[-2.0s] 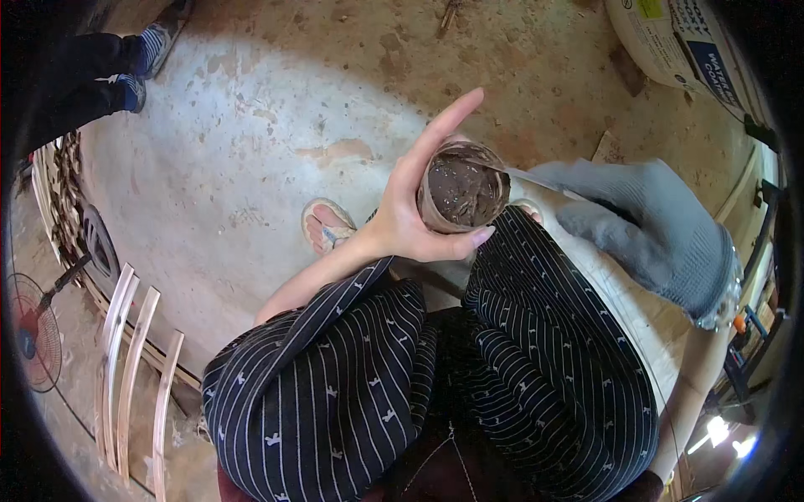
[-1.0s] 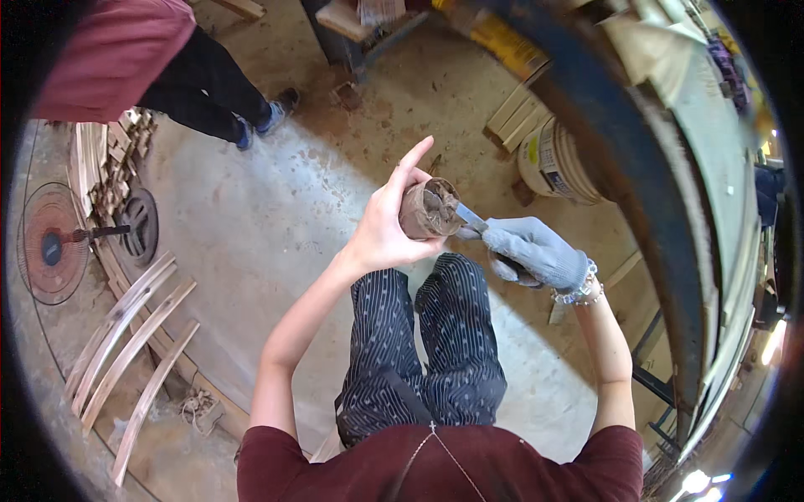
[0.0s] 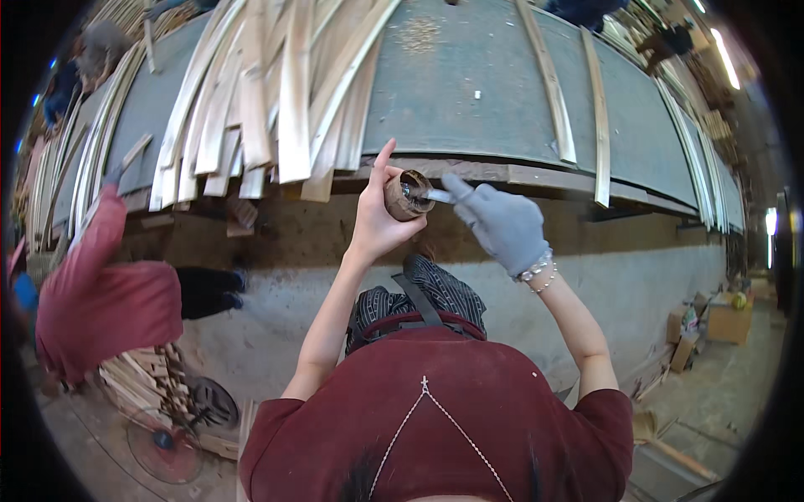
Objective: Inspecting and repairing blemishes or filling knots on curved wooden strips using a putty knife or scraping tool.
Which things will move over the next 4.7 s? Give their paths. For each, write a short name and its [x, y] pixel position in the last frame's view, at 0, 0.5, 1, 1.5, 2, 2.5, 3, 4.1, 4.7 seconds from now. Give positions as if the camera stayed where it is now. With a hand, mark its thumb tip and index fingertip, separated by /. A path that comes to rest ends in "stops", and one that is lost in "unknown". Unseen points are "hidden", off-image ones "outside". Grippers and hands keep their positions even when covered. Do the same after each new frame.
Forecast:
small cup of brown putty: [410, 196] [529, 100] [550, 84] [527, 86] [524, 84] [484, 110] [479, 115] stops
putty knife with pale handle: [446, 197] [538, 116] [549, 111] [565, 111] [559, 122] [566, 133] [520, 186] [500, 148] [465, 142]
wide printed sandpaper piece: hidden hidden [568, 123] [568, 123] [568, 123] [568, 123] [568, 123] hidden [536, 136]
left hand: [419, 210]/[392, 141] [522, 125]/[517, 61] [538, 107]/[532, 48] [521, 107]/[501, 50] [522, 107]/[495, 49] [493, 126]/[470, 93] [461, 159]/[440, 141] [499, 157]/[499, 167] [463, 158]/[462, 166]
right hand: [459, 211]/[448, 177] [551, 126]/[544, 102] [562, 117]/[554, 101] [576, 116]/[569, 110] [568, 119]/[567, 138] [561, 128]/[575, 143] [517, 175]/[509, 181] [547, 147]/[547, 150] [521, 146]/[534, 143]

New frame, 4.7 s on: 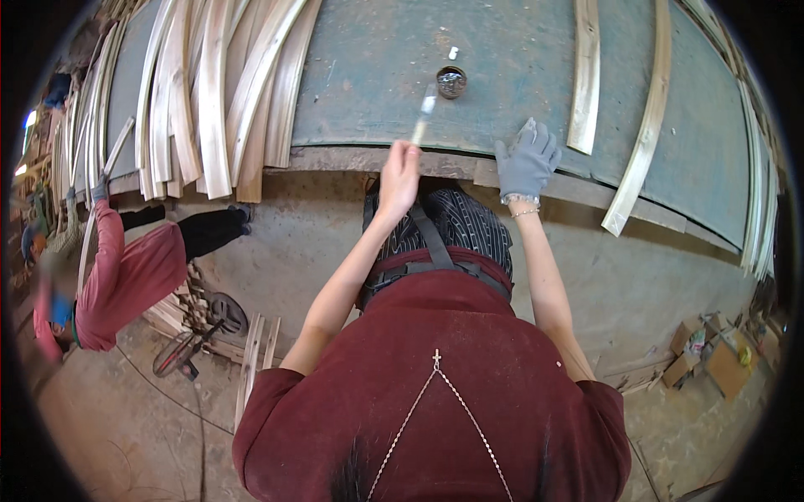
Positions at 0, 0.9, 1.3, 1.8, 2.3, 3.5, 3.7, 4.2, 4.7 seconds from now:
putty knife with pale handle: [422, 123] [319, 255] [316, 241] [358, 236] [376, 222] [498, 180] [540, 165] [528, 195] [527, 194]
wide printed sandpaper piece: [528, 128] [505, 135] stops
narrow printed sandpaper piece: hidden [436, 151] [425, 184] [418, 205] hidden [528, 198] hidden hidden hidden
left hand: [413, 148]/[415, 155] [328, 267]/[330, 271] [324, 253]/[328, 256] [358, 244]/[363, 245] [377, 233]/[380, 235] [485, 189]/[480, 188] [530, 171]/[522, 171] [519, 201]/[512, 204] [519, 198]/[513, 203]
right hand: [509, 133]/[529, 133] [409, 166]/[423, 166] [445, 166]/[455, 170] [431, 220]/[434, 220] [427, 209]/[422, 201] [518, 212]/[531, 193] [570, 189]/[574, 181] [537, 205]/[544, 189] [536, 205]/[545, 186]

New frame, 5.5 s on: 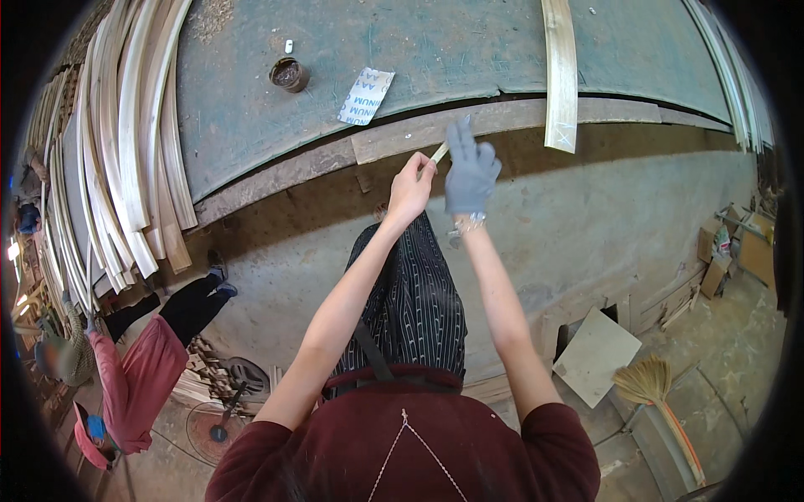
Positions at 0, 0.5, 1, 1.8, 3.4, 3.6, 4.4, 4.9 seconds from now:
putty knife with pale handle: [440, 153] [440, 149] [441, 151] [440, 150] [377, 95] [373, 102] hidden hidden
left hand: [432, 161]/[429, 169] [428, 166]/[424, 175] [435, 160]/[438, 179] [436, 159]/[437, 179] [372, 111]/[374, 156] [362, 101]/[374, 145] unknown
right hand: [457, 156]/[458, 125] [499, 158]/[507, 124] [461, 147]/[454, 115] [457, 144]/[450, 114] [365, 51]/[343, 63] [365, 25]/[350, 43] [120, 316]/[115, 270] [129, 357]/[116, 299]

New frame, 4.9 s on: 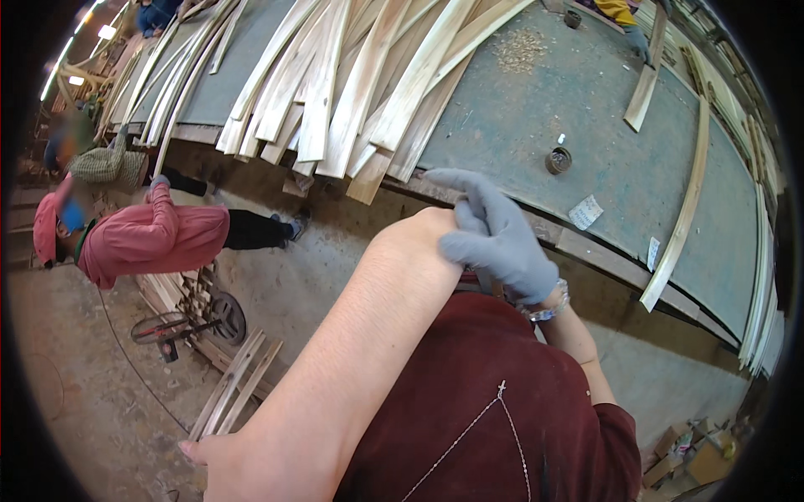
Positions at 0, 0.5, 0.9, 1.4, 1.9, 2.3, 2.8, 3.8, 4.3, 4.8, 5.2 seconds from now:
putty knife with pale handle: hidden [495, 252] [539, 244] [531, 251] [596, 303] [628, 333] [639, 324] [634, 306] [641, 316] [644, 317] hidden
curved wooden strip: [691, 201] [691, 201] [691, 201] [691, 201] [691, 201] [691, 205] [700, 218] [710, 232] [713, 246] [730, 210] [730, 210]
left hand: [192, 445]/[219, 484] [386, 173]/[405, 165] [375, 283]/[396, 287] [273, 442]/[457, 374] unknown
right hand: [437, 242]/[436, 182] [488, 191]/[482, 187] [557, 200]/[546, 194] [548, 211]/[547, 200] [602, 266]/[614, 269] [636, 298]/[649, 304] [663, 292]/[653, 287] [669, 283]/[663, 294] [672, 297]/[674, 291] [658, 310]/[661, 314] [650, 248]/[649, 252]

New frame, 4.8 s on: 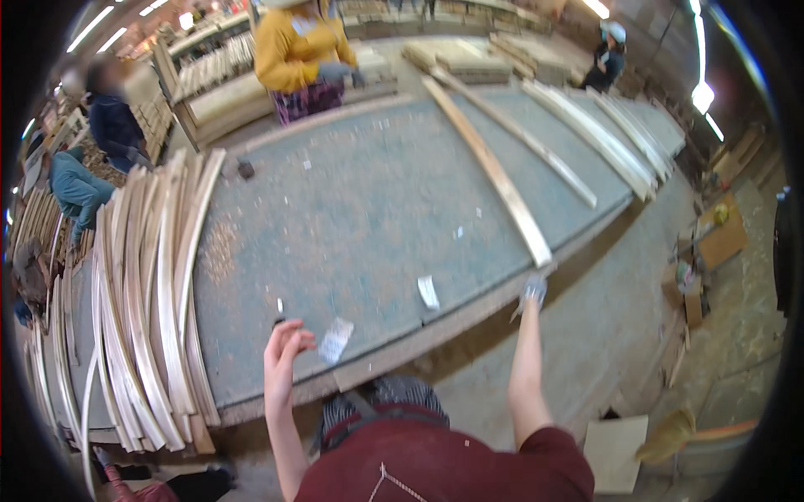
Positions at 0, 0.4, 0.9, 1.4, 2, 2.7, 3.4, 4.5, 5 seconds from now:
small cup of brown putty: [284, 329] [284, 329] [284, 329] [284, 329] [282, 330] [369, 276] stops
wide printed sandpaper piece: [335, 340] [335, 340] [335, 340] [334, 340] [326, 337] [424, 308] [417, 310] stops
curved wooden strip with dark knots: hidden hidden hidden hidden hidden hidden hidden [164, 382] [229, 384]
right hand: [523, 292]/[530, 289] [443, 285]/[450, 284] [427, 295]/[440, 288] [351, 340]/[358, 316] [335, 320]/[344, 314] [435, 287]/[444, 284] [393, 281]/[394, 276] [236, 340]/[240, 346] [232, 334]/[228, 337]

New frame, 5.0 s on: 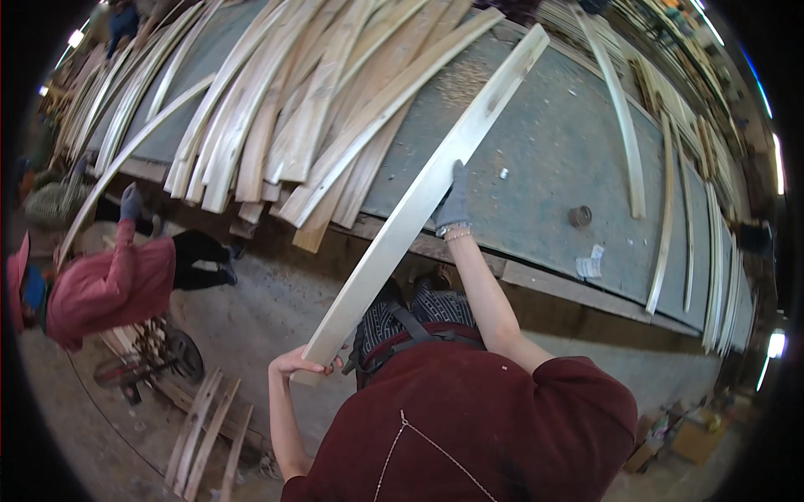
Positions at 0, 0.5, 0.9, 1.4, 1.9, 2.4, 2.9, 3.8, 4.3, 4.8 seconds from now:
putty knife with pale handle: hidden hidden hidden hidden hidden [607, 296] [608, 246] [598, 157] [597, 170] [591, 194]
wide printed sandpaper piece: [588, 267] [588, 267] [588, 267] [588, 267] [581, 268] [576, 273] [554, 181] [567, 124] [570, 122] [566, 161]
curved wooden strip with dark knots: [421, 201] [524, 165] [588, 166] [544, 176] [510, 211] [495, 235] [502, 232] [493, 212] [479, 210] [465, 214]
left hand: [323, 371]/[341, 350] [337, 339]/[335, 306] [432, 314]/[422, 258] [433, 284]/[424, 266] [463, 308]/[455, 305] [475, 302]/[461, 278] [479, 328]/[461, 289] [436, 370]/[412, 334] [416, 359]/[396, 346] [407, 383]/[390, 370]
right hand: [460, 162]/[439, 159] [499, 217]/[493, 207] [530, 231]/[526, 222] [526, 194]/[523, 198] [573, 251]/[580, 241] [577, 281]/[575, 261] [547, 188]/[544, 166] [566, 139]/[561, 119] [576, 139]/[571, 122] [590, 188]/[593, 183]

